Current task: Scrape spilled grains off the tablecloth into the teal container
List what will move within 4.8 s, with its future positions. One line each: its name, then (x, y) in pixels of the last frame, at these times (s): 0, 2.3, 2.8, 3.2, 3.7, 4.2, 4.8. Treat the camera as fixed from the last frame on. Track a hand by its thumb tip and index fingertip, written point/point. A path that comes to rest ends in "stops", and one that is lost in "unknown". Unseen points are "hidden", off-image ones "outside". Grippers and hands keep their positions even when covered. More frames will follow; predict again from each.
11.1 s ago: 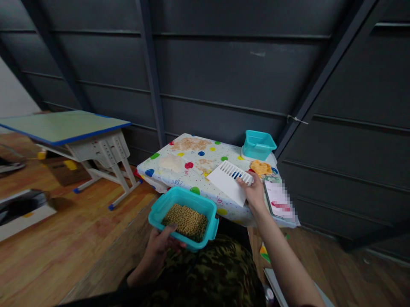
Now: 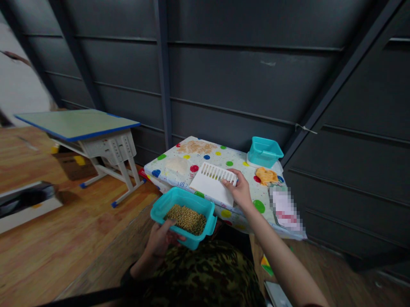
white slotted plastic scraper: (213, 183) (209, 168) (207, 170) (208, 170) (211, 174) (212, 177) (208, 178)
right hand: (223, 179)/(227, 172) (215, 164)/(219, 159) (215, 167)/(218, 160) (216, 167)/(219, 161) (218, 171)/(222, 165) (220, 174)/(224, 168) (216, 175)/(220, 168)

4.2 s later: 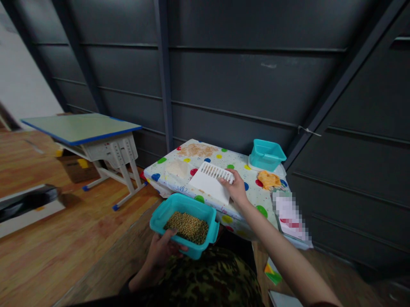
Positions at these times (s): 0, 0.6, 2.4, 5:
white slotted plastic scraper: (212, 181) (208, 182) (219, 159) (209, 165)
right hand: (220, 178)/(224, 171) (216, 179)/(221, 172) (224, 158)/(228, 153) (216, 163)/(219, 162)

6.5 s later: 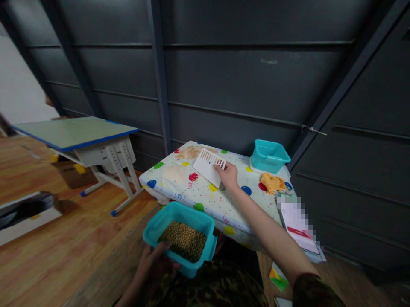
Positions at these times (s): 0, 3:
white slotted plastic scraper: (209, 165) (203, 171)

